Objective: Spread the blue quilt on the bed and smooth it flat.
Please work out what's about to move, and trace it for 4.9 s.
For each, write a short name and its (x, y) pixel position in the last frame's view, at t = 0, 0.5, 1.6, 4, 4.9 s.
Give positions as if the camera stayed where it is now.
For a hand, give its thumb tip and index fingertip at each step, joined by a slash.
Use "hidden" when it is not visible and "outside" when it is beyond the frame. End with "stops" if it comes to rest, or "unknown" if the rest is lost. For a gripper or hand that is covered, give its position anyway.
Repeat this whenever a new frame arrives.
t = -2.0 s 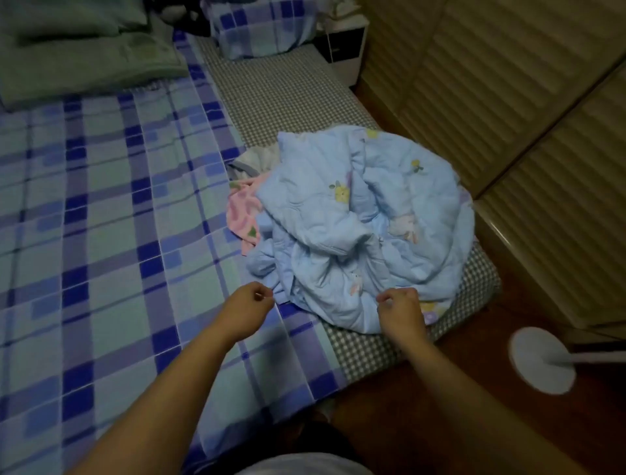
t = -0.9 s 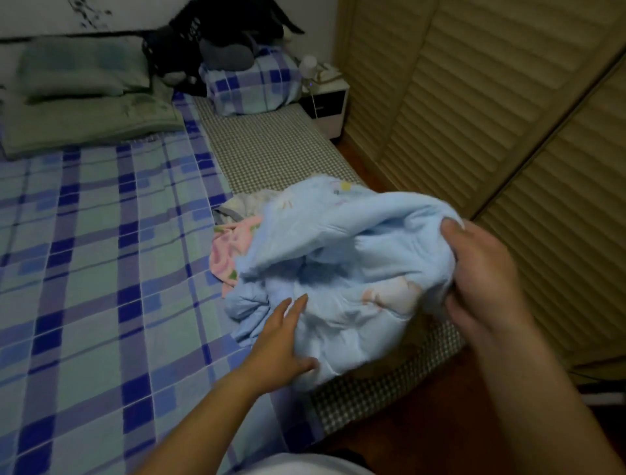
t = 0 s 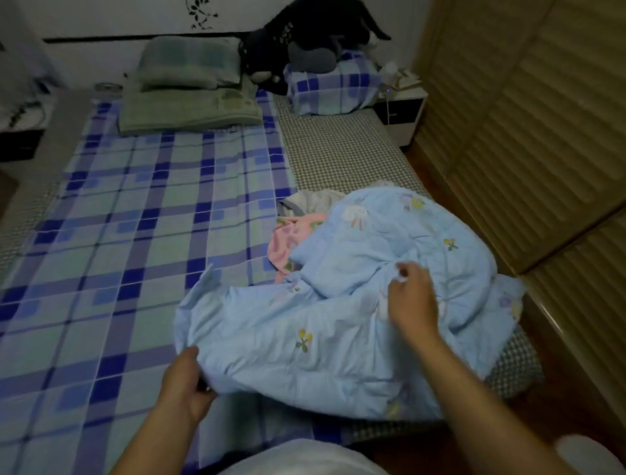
light blue floral quilt: (367, 304) (391, 297) (389, 320) outside (62, 443)
left hand: (204, 349)/(209, 342) (316, 328)/(325, 325) (259, 334)/(231, 299) unknown
right hand: (396, 285)/(399, 271) (311, 347)/(312, 335) (355, 440)/(368, 436) unknown

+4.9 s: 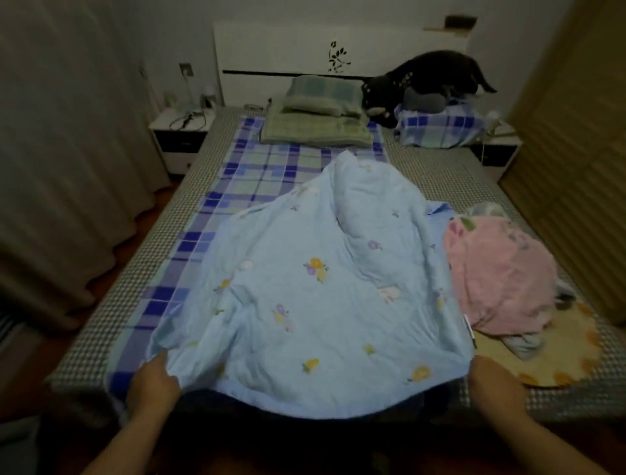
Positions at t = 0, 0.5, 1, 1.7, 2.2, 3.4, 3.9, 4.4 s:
light blue floral quilt: (323, 289) (331, 299) (344, 245) (333, 254) (319, 269) (312, 296) (321, 109) outside
left hand: (170, 369)/(165, 359) (202, 381)/(205, 358) (316, 366)/(309, 347) (314, 323)/(312, 326) (182, 413)/(192, 390) (224, 410)/(233, 380) unknown
right hand: (477, 385)/(475, 380) (445, 346)/(451, 341) (407, 260)/(403, 240) (336, 348)/(323, 310) (399, 273)/(398, 252) (450, 363)/(451, 340) unknown

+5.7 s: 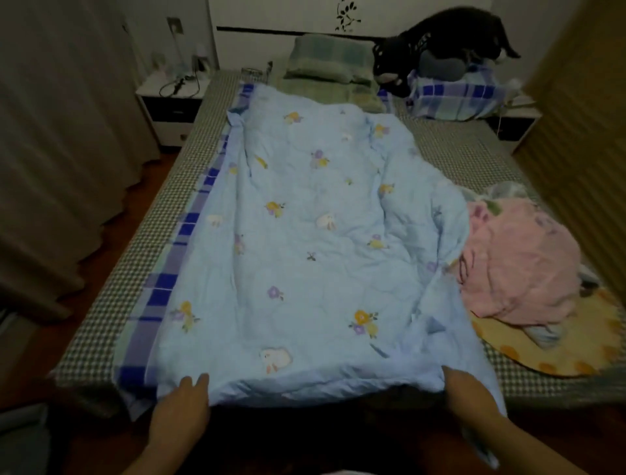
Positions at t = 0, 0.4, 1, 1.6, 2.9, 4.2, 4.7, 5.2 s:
light blue floral quilt: (318, 250) (325, 222) outside (354, 198) (327, 280) hidden (319, 215) (337, 246)
right hand: (447, 386)/(440, 373) (425, 283)/(424, 281) outside (489, 327)/(489, 297) (439, 433)/(441, 416) unknown

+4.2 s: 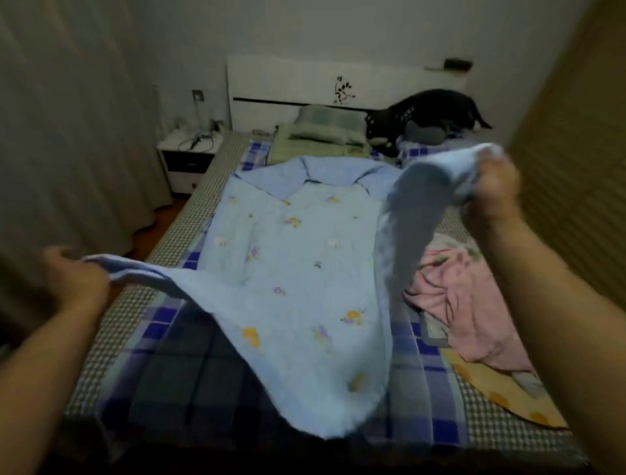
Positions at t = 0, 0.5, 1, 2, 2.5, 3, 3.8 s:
light blue floral quilt: hidden (309, 250) (324, 277) (342, 261) (320, 262) (321, 293) (352, 269)

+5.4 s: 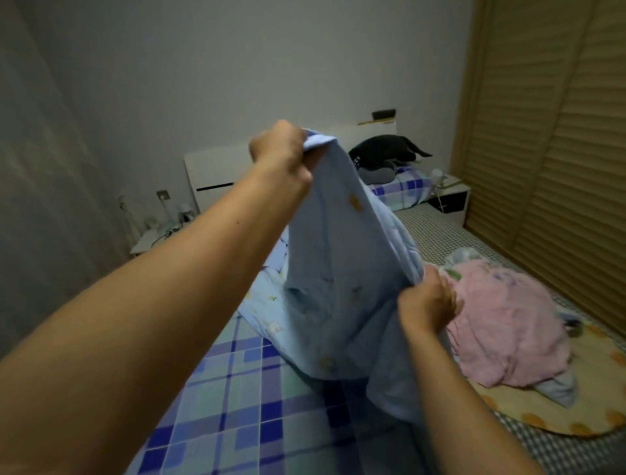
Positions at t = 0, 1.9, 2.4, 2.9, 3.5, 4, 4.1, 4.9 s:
light blue floral quilt: (347, 279) hidden hidden (247, 375) (262, 419) (291, 366) (296, 362) (280, 370)

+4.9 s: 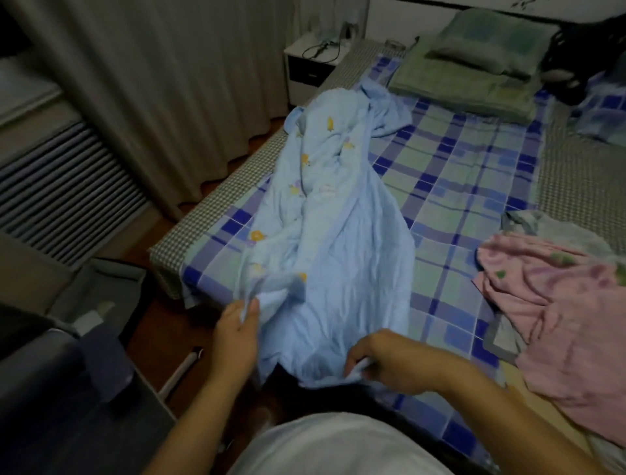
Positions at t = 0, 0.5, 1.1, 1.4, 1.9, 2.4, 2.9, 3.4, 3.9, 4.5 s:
light blue floral quilt: (328, 230) (309, 208) (307, 220) (304, 220) (308, 211) (297, 213) (301, 212) (305, 213) (298, 215) (302, 207)
left hand: (257, 303)/(262, 308) (287, 300)/(302, 297) (292, 328)/(310, 304) (286, 320)/(304, 297) (267, 329)/(274, 312) (219, 367)/(221, 346) (214, 352)/(204, 340) (201, 361)/(193, 347) (178, 374)/(174, 357) (194, 348)/(180, 330)
right hand: (367, 372)/(348, 374) (298, 337)/(284, 336) (295, 315)/(299, 309) (292, 306)/(298, 300) (298, 307)/(296, 290) (321, 288)/(322, 289) (316, 321)/(304, 304) (303, 289)/(305, 312) (319, 208)/(309, 201) (315, 272)/(309, 281)

